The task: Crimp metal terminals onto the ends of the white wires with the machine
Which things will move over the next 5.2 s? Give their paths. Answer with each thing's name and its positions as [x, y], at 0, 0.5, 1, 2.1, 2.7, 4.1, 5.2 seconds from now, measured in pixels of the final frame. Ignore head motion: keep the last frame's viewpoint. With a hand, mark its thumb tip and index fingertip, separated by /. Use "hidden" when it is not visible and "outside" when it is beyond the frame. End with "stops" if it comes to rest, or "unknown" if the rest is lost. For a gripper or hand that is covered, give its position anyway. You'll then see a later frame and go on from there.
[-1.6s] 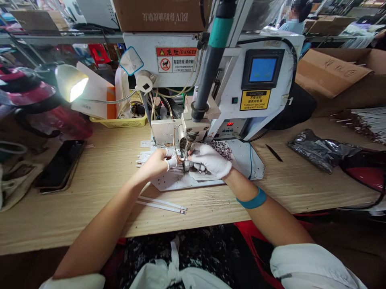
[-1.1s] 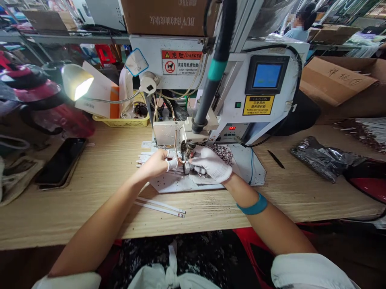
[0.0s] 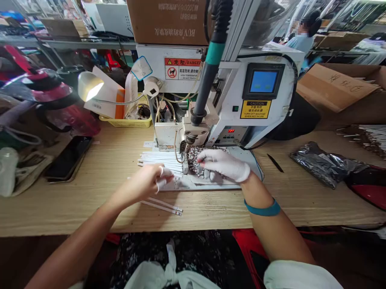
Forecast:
white wire strip: [156, 179] [155, 199] [157, 196] [157, 196] [157, 196] [157, 196] hidden
white wire strip: hidden hidden [168, 169] [169, 159] [170, 159] [170, 159] [180, 185]
left hand: [170, 179]/[167, 187] [165, 188]/[171, 187] [169, 172]/[171, 176] [179, 165]/[178, 168] [181, 165]/[179, 167] [183, 163]/[173, 167] [183, 187]/[174, 191]
right hand: [197, 166]/[197, 163] [196, 167]/[194, 167] [199, 165]/[197, 165] [186, 160]/[188, 157] [186, 160]/[189, 157] [189, 158]/[193, 155] [186, 181]/[192, 175]

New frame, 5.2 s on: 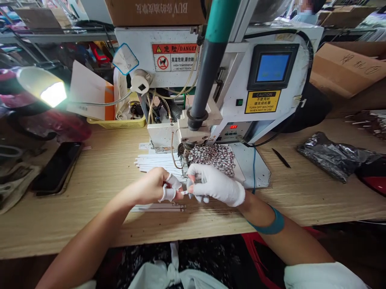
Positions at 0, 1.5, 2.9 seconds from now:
white wire strip: [180, 193] [161, 202] [161, 202]
left hand: [183, 197]/[173, 200] [178, 170]/[173, 173] [182, 170]/[179, 173]
right hand: [186, 190]/[192, 182] [190, 162]/[191, 163] [185, 163]/[189, 160]

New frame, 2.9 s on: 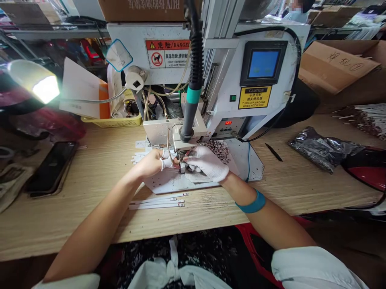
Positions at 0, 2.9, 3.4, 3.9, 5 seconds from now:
left hand: [179, 166]/[176, 168] [53, 186]/outside [42, 178]/[32, 169] [167, 164]/[168, 167] [176, 165]/[172, 167]

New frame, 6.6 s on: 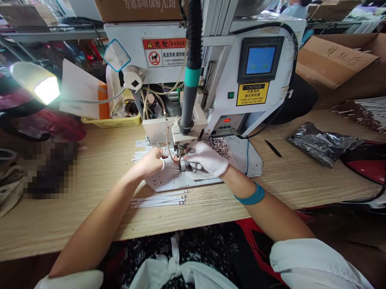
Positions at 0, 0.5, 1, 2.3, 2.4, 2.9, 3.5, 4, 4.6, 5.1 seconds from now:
white wire strip: [167, 158] [176, 189] [163, 192] [163, 192] [163, 192] [163, 192] hidden hidden hidden hidden
white wire strip: hidden hidden [169, 163] [165, 159] [166, 158] [166, 158] [164, 158] [163, 191] stops
left hand: [178, 165]/[177, 166] [166, 193]/[168, 197] [170, 165]/[170, 167] [180, 162]/[176, 166] [182, 162]/[176, 166] [181, 162]/[177, 165] [177, 162]/[173, 167] [167, 168]/[167, 171] [176, 163]/[173, 167] [177, 161]/[176, 164]
right hand: [182, 158]/[182, 152] [195, 154]/[188, 154] [188, 157]/[187, 158] [183, 156]/[182, 153] [182, 157]/[183, 154] [181, 156]/[183, 155] [188, 154]/[189, 149] [196, 158]/[193, 159] [189, 153]/[189, 155] [182, 159]/[182, 154]

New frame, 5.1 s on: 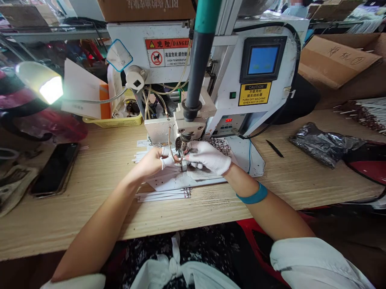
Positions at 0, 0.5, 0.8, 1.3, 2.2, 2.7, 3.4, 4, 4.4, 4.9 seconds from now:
white wire strip: [166, 158] [167, 158] [167, 158] [167, 158] [171, 208] [171, 208] [171, 208] [171, 208] [171, 208] [179, 195]
white wire strip: hidden hidden hidden hidden [169, 166] [165, 161] [168, 159] [168, 159] [167, 160] [179, 186]
left hand: [178, 160]/[178, 164] [182, 162]/[181, 162] [181, 163]/[179, 164] [181, 163]/[178, 165] [167, 168]/[166, 174] [176, 162]/[171, 167] [179, 163]/[179, 165] [179, 163]/[179, 165] [179, 163]/[175, 166] [176, 194]/[176, 196]
right hand: [183, 159]/[184, 154] [183, 157]/[184, 153] [183, 158]/[185, 154] [183, 158]/[187, 151] [196, 161]/[195, 164] [188, 155]/[187, 153] [184, 158]/[185, 153] [184, 157]/[187, 153] [186, 156]/[190, 152] [199, 155]/[196, 155]

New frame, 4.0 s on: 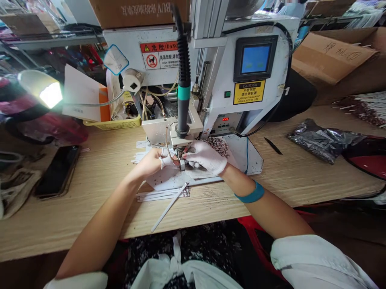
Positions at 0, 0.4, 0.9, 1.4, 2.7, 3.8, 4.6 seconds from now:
white wire strip: [169, 206] [169, 206] [177, 194] [160, 203] stops
white wire strip: [166, 158] [165, 159] [178, 184] [164, 191] stops
white wire strip: hidden hidden hidden [168, 162] [164, 159] hidden [165, 204]
left hand: [177, 162]/[177, 164] [177, 162]/[173, 165] [175, 192]/[175, 195] [168, 164]/[169, 168] [178, 163]/[172, 166] unknown
right hand: [182, 157]/[184, 152] [184, 155]/[187, 151] [197, 154]/[194, 154] [188, 153]/[186, 154] [182, 156]/[182, 153] [186, 156]/[186, 153] [193, 147]/[188, 148]

